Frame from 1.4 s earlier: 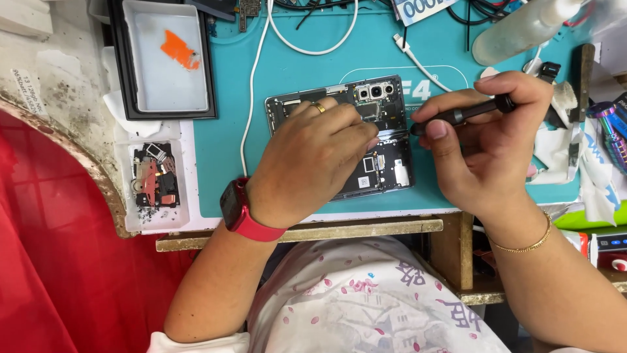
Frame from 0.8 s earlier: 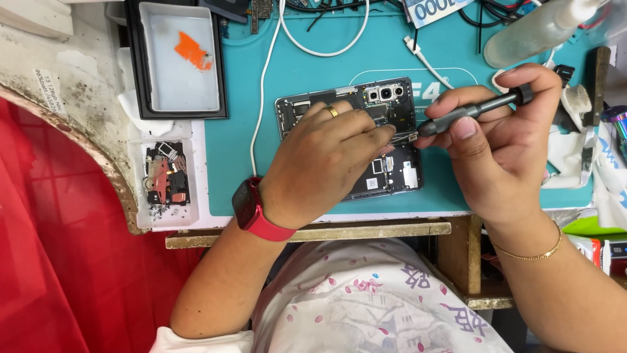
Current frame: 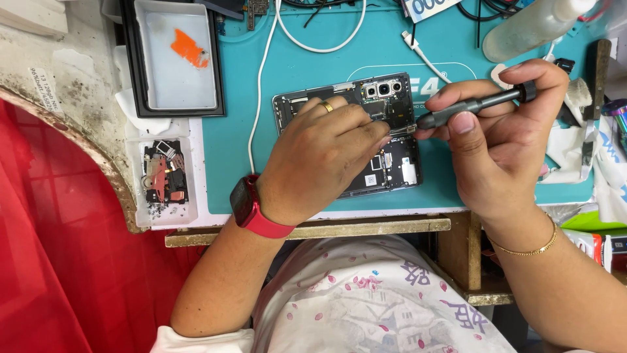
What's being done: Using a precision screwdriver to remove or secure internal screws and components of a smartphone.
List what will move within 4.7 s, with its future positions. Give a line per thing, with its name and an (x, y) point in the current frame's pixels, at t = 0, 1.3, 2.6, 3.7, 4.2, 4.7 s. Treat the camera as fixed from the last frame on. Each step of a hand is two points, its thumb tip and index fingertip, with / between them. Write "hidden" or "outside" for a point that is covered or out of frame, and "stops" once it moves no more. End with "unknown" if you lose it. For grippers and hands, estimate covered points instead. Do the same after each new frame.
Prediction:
black precision screwdriver: (470, 107) (473, 112) (470, 80) (449, 78) (432, 65) (429, 71)
left hand: (386, 135)/(378, 135) (384, 133)/(379, 130) (377, 126)/(376, 116) (353, 100)/(352, 101) (349, 94)/(349, 93) (351, 98)/(351, 94)
right hand: (461, 117)/(504, 86) (458, 126)/(509, 99) (455, 86)/(503, 40) (432, 89)/(466, 43) (429, 67)/(432, 33) (424, 83)/(428, 48)

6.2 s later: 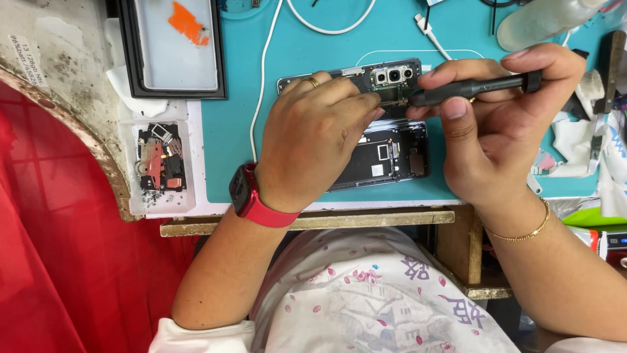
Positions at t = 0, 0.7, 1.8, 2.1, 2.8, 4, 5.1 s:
black precision screwdriver: (470, 88) (467, 91) (437, 85) (435, 89) (458, 86) (469, 84) (406, 102)
left hand: (381, 108)/(375, 103) (381, 107)/(373, 108) (350, 74)/(348, 78) (357, 77)/(353, 79) (369, 93)/(360, 98) (367, 94)/(360, 91) (340, 66)/(335, 79)
right hand: (452, 102)/(509, 73) (447, 106)/(506, 75) (404, 105)/(446, 55) (419, 111)/(440, 59) (426, 101)/(478, 65) (448, 96)/(505, 54) (374, 130)/(404, 74)

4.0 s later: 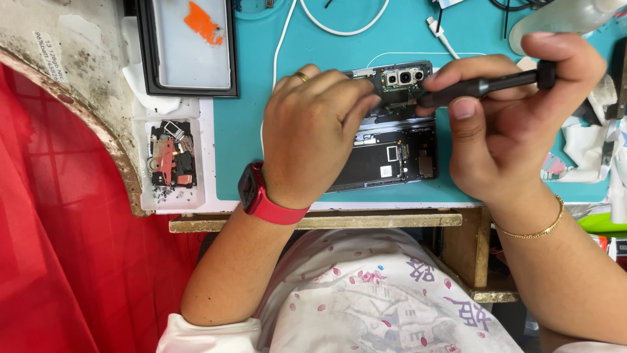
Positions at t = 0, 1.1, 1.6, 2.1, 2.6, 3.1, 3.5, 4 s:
black precision screwdriver: (482, 86) (417, 104) (417, 106) (427, 106) (492, 61) (471, 78) stops
left hand: (378, 95)/(371, 92) (354, 67)/(347, 80) (342, 62)/(329, 88) (347, 58)/(345, 58) (369, 82)/(365, 84) (381, 94)/(370, 98) (380, 94)/(371, 95) (378, 89)/(371, 98)
right hand: (461, 98)/(519, 58) (384, 131)/(416, 76) (411, 114)/(406, 80) (415, 120)/(411, 92) (469, 65)/(530, 47) (455, 91)/(510, 65) (451, 92)/(505, 67) (456, 92)/(511, 64)

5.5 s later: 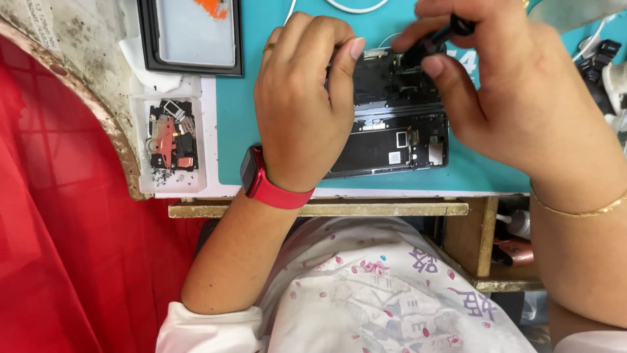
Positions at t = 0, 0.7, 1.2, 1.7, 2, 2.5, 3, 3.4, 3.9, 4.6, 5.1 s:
black precision screwdriver: (434, 40) (436, 39) (487, 36) (481, 38) (482, 38) (474, 31) (460, 33) (447, 35) (426, 15) (434, 13) (439, 35)
left hand: (351, 37)/(347, 56) (381, 46)/(370, 61) (376, 62)/(364, 75) (386, 63)/(370, 78) (387, 64)/(370, 80) (340, 49)/(355, 30) (337, 48)/(354, 31) (334, 47)/(355, 30) (338, 53)/(357, 40) (358, 77)/(385, 67) (365, 85)/(392, 67)
right hand: (435, 52)/(434, 13) (427, 54)/(427, 10) (445, 52)/(522, 9) (453, 50)/(531, 10) (452, 51)/(529, 11) (449, 41)/outside (434, 44)/outside (437, 44)/outside (400, 34)/outside (394, 34)/(449, 1) (421, 50)/outside

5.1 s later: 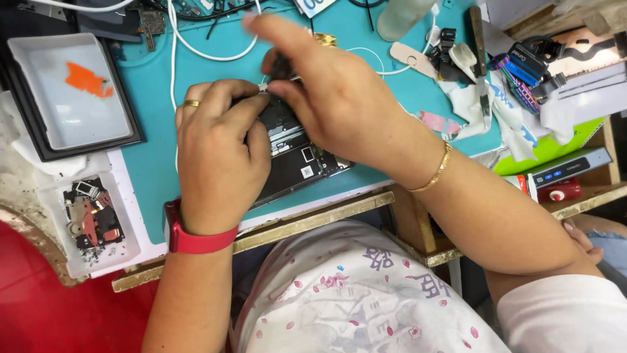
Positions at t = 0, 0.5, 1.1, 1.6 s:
black precision screwdriver: (281, 67) (603, 22) (543, 27) (505, 47)
left hand: (250, 119)/(269, 97) (299, 150)/(285, 98) (320, 158)/(289, 98) (282, 199)/(231, 139)
right hand: (277, 81)/(257, 27) (595, 22)/outside (547, 71)/(522, 46) (505, 70)/(502, 46)

